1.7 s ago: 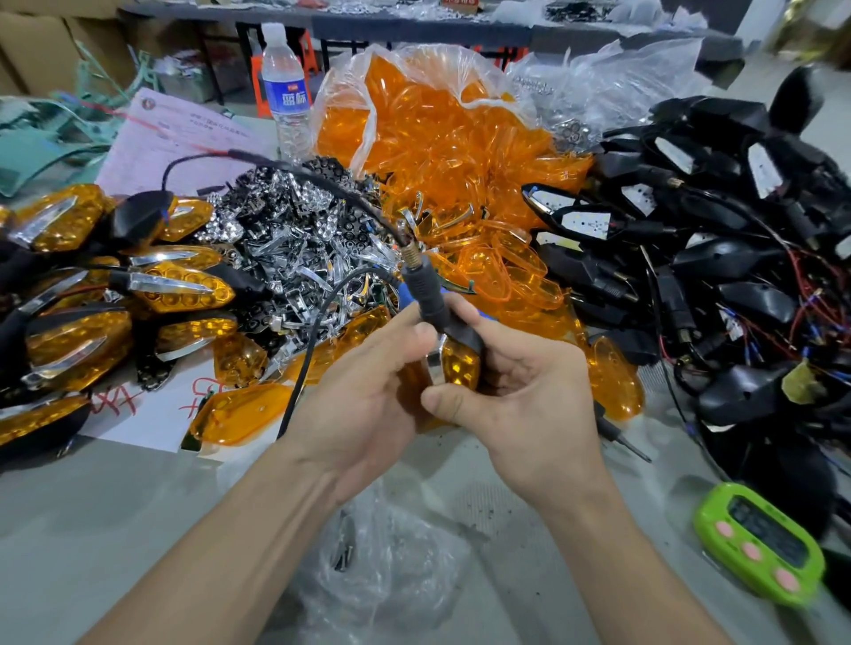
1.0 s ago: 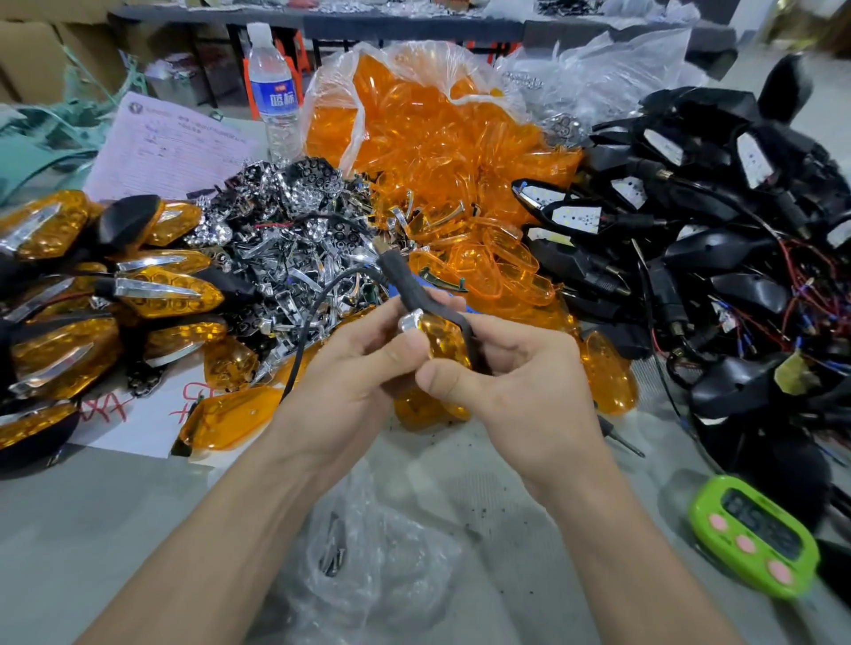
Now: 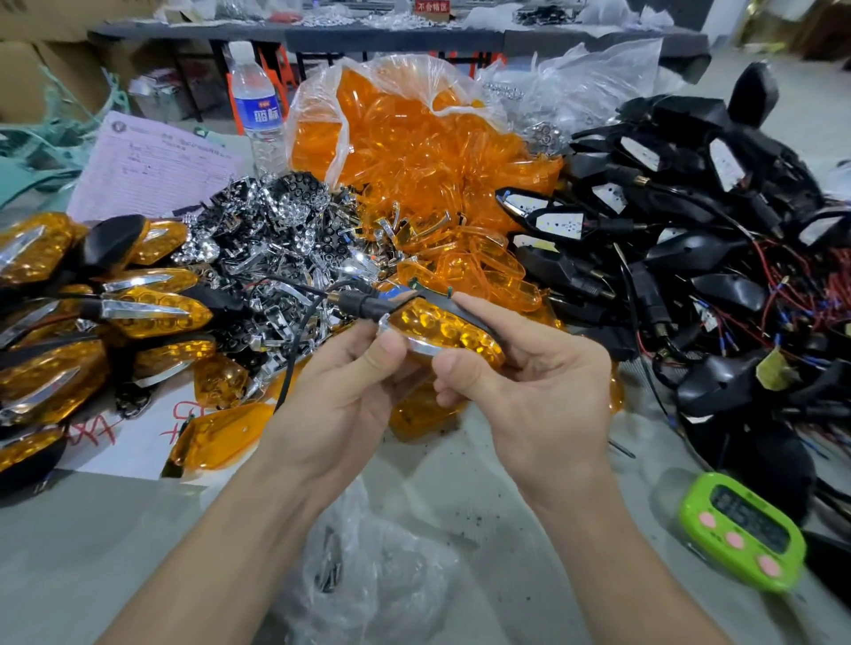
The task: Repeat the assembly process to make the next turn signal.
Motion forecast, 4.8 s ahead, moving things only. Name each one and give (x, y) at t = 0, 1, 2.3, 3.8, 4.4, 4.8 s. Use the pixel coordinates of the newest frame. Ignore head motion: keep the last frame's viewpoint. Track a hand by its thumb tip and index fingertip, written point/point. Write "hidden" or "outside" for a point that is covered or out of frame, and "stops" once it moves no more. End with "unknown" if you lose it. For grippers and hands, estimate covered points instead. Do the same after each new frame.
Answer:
black turn signal with amber lens and cable: (441, 330) (431, 339) (447, 328) (436, 340) (443, 351) (422, 324)
left hand: (405, 323)/(437, 331) (427, 364)/(421, 287) (443, 345)/(454, 312) (451, 335)/(459, 329) (452, 341)/(469, 342) (409, 292)/(441, 284)
right hand: (432, 357)/(452, 300) (462, 341)/(444, 284) (436, 379)/(452, 278) (446, 357)/(445, 286) (461, 306)/(428, 314) (449, 328)/(439, 274)

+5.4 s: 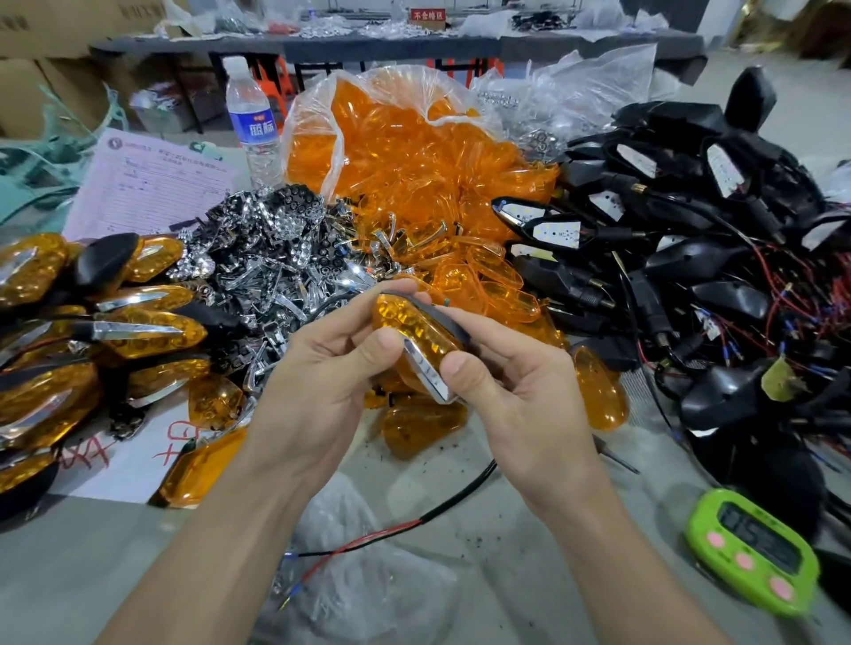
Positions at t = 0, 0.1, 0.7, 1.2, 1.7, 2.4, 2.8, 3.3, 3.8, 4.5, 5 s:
black turn signal with amber lens and cable: (420, 346) (421, 345) (427, 365) (426, 369) (422, 379) (442, 351) (446, 348) (430, 334) (436, 347) (434, 349) (435, 357)
left hand: (403, 321)/(417, 281) (404, 326)/(416, 287) (384, 314)/(421, 314) (397, 317)/(425, 317) (413, 316)/(467, 340) (400, 305)/(428, 297) (409, 327)/(418, 299) (445, 358)/(407, 278) (445, 376)/(419, 292) (453, 383)/(433, 298) (479, 389)/(443, 296)
right hand: (444, 357)/(430, 303) (437, 359)/(423, 307) (439, 382)/(426, 325) (430, 357)/(425, 312) (414, 376)/(413, 335) (428, 363)/(449, 305) (427, 369)/(446, 303) (440, 396)/(418, 310) (454, 356)/(432, 332) (456, 370)/(435, 331) (444, 349)/(423, 340)

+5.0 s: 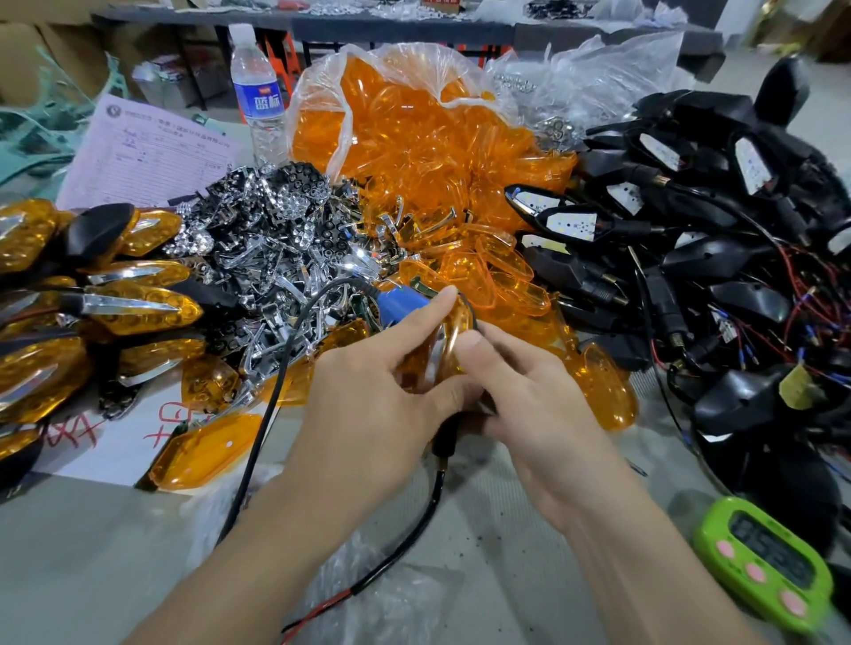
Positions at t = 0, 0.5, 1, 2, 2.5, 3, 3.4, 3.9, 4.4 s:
black turn signal with amber lens and cable: (444, 348) (475, 345) (465, 351) (445, 374) (488, 327) (549, 324) (471, 353) (442, 340) (450, 355)
left hand: (489, 384)/(456, 284) (463, 369)/(475, 309) (458, 344)/(466, 322) (455, 417)/(493, 334) (459, 398)/(442, 267) (479, 351)/(493, 341) (447, 346)/(464, 322) (438, 339)/(470, 317) (450, 313)/(464, 283)
right hand: (453, 340)/(432, 330) (486, 338)/(453, 344) (480, 324)/(421, 344) (462, 340)/(424, 388) (486, 344)/(429, 330) (495, 359)/(538, 300) (440, 390)/(471, 340) (427, 367)/(421, 311) (460, 340)/(432, 305)

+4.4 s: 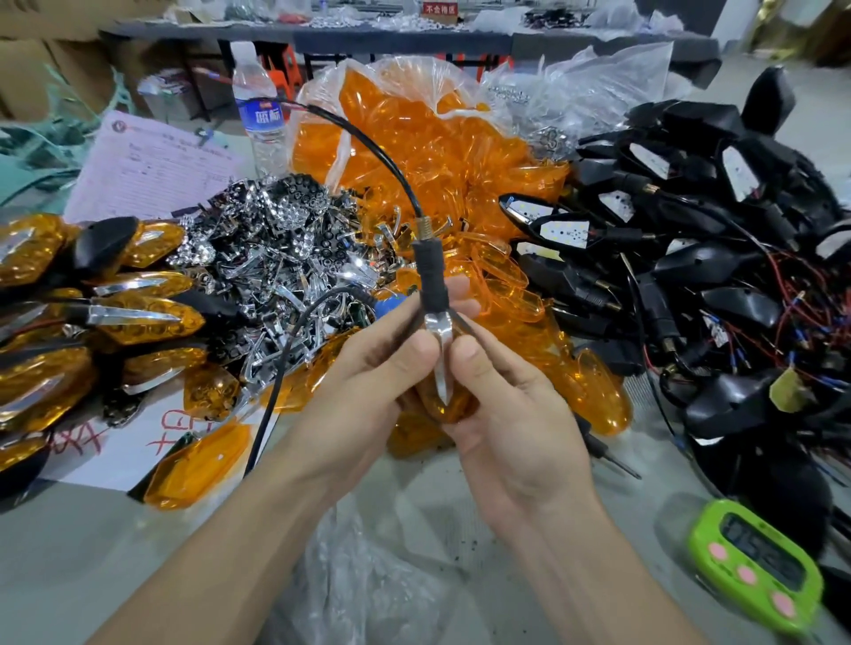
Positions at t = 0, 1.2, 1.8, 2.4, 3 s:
black turn signal with amber lens and cable: (443, 362) (212, 202) (199, 308) (266, 316) (268, 314)
clear plastic bag of screws: (356, 579) (356, 579) (275, 587) (281, 587) (320, 585)
left hand: (441, 322)/(457, 291) (274, 240)/(219, 173) (179, 279)/(232, 292) (258, 295)/(288, 320) (254, 297)/(292, 307)
right hand: (451, 348)/(426, 314) (344, 440)/(303, 447) (331, 555)/(333, 558) (308, 486)/(321, 508) (349, 444)/(337, 452)

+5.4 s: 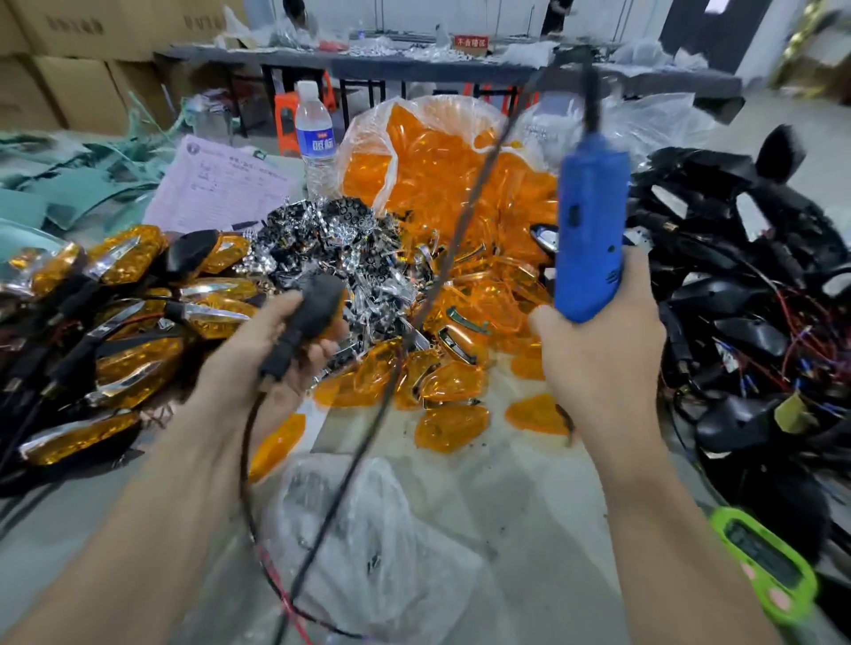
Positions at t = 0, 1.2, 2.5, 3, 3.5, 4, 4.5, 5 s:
black turn signal with amber lens and cable: (316, 309) (405, 376) (352, 359) (330, 333) (228, 271) (293, 316) (290, 308) (290, 308)
blue electric screwdriver: (590, 239) (620, 326) (627, 355) (542, 364) (502, 399) (484, 420) stops
clear plastic bag of screws: (366, 548) (366, 548) (366, 548) (366, 548) (366, 548) (366, 548) (326, 486) (367, 414)
left hand: (299, 297)/(332, 311) (424, 390)/(411, 365) (357, 350)/(358, 365) (318, 320)/(356, 352) (229, 310)/(233, 247) (272, 333)/(280, 293) (320, 385)/(313, 323) (346, 424)/(364, 357)
right hand: (542, 313)/(578, 276) (560, 303)/(577, 299) (535, 392)/(550, 328) (524, 303)/(524, 331) (470, 372)/(516, 346) (406, 399)/(405, 401) (347, 444)/(358, 378) (382, 376)/(393, 349)

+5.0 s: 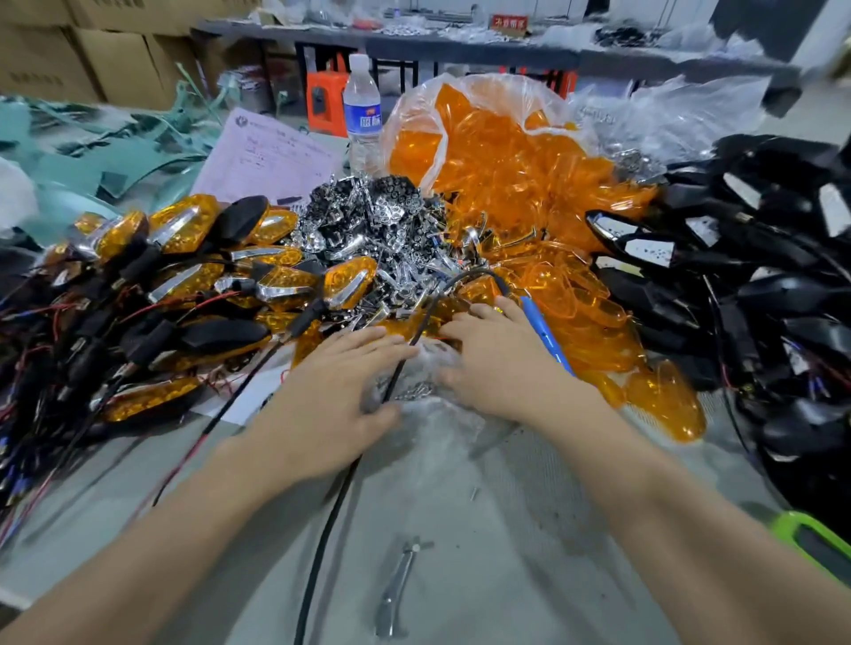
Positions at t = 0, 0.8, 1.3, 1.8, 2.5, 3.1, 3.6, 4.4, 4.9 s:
clear plastic bag of screws: (419, 392) (447, 425) stops
amber plastic lens: hidden (495, 307) (483, 336) (406, 404) (446, 402) (491, 363) (495, 361) (474, 333) (467, 332)
chrome trim strip: (395, 589) (395, 589) (395, 589) (395, 589) (490, 423) (513, 365) (513, 375) (484, 340) (477, 344)
left hand: (398, 401)/(417, 336) (334, 298)/(362, 276) (472, 338)/(495, 332) (412, 379)/(418, 354) (428, 393)/(437, 378) (484, 351)/(496, 311) (482, 360)/(495, 318) (465, 319)/(466, 298) (462, 320)/(457, 298)
right hand: (431, 357)/(440, 330) (492, 319)/(465, 284) (454, 355)/(471, 263) (440, 541)/(417, 522) (498, 408)/(495, 407) (488, 342)/(504, 344) (479, 359)/(508, 356) (481, 360)/(475, 347) (477, 370)/(489, 375)

